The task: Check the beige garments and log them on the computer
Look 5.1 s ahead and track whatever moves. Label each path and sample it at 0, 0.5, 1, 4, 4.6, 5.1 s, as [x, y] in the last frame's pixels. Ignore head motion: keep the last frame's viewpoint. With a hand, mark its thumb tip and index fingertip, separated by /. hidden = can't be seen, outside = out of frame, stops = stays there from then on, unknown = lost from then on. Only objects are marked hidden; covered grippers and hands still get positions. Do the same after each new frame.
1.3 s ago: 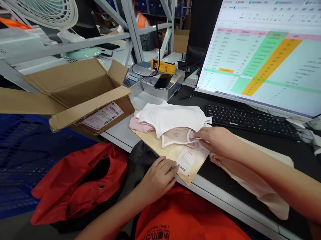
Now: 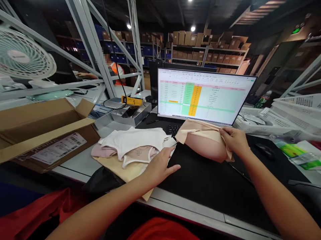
beige padded garment: [206, 141] [200, 151] [205, 150] [116, 152] stops
left hand: [178, 165]/[177, 149] [177, 162]/[174, 148] [177, 140]/[170, 133] [165, 152]/[160, 146] [185, 140]/[182, 132] [182, 139]/[179, 132]
right hand: [220, 130]/[217, 130] [228, 135]/[223, 134] [236, 131]/[234, 133] unknown

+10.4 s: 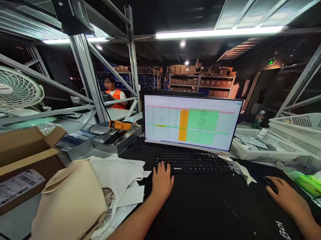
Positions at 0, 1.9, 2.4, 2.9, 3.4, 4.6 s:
left hand: [171, 175]/[168, 164] [174, 177]/[169, 165] [174, 177]/[169, 165] [172, 176]/[169, 164] [172, 175]/[169, 164] [182, 173]/[172, 161]

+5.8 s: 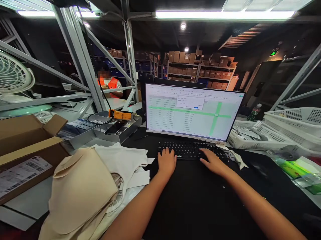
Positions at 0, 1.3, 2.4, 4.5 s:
left hand: [175, 155]/[173, 151] [167, 154]/[169, 150] [171, 154]/[170, 151] [178, 155]/[172, 148]
right hand: [206, 159]/[204, 150] [178, 155]/[177, 150] [192, 147]/[194, 144] [253, 169]/[251, 163]

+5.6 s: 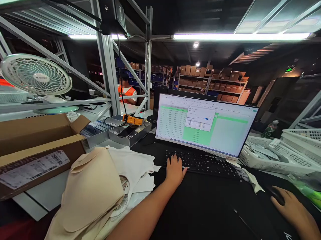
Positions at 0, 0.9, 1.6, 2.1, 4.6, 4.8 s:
beige padded garment: [92, 189] [92, 189] [92, 189] [92, 189] [76, 189] [46, 198]
white bra: [134, 165] [134, 165] [134, 165] [134, 165] [134, 165] [120, 171]
left hand: [185, 167]/[180, 158] [185, 166]/[179, 158] [185, 166]/[179, 157] [185, 166]/[179, 157] [83, 204]/[87, 180] [38, 220]/[45, 189]
right hand: [272, 196]/[270, 188] [272, 194]/[273, 187] [273, 195]/[273, 187] [273, 195]/[272, 187] [182, 180]/[177, 167] [150, 178]/[139, 167]

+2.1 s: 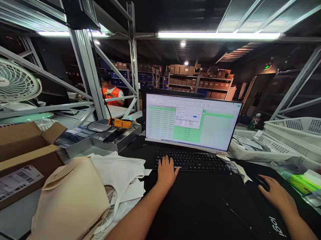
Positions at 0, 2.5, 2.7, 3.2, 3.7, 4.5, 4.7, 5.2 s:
beige padded garment: [72, 198] [49, 210] [6, 228] [11, 233] [3, 235] outside outside outside
white bra: [121, 171] [121, 171] [106, 181] [105, 179] [109, 172] [59, 184] [43, 187] outside
pink bra: hidden hidden hidden [105, 212] [105, 212] [105, 212] [105, 212] [90, 199]
left hand: [177, 166]/[171, 158] [58, 227]/[63, 197] outside/[2, 218] outside/[4, 227] outside outside outside outside
right hand: [259, 184]/[259, 176] [173, 182]/[167, 169] [139, 184]/[126, 174] [121, 173]/[120, 166] [129, 155]/[131, 155] [93, 199]/[96, 198] [112, 165]/[115, 168] [94, 193]/[98, 186]

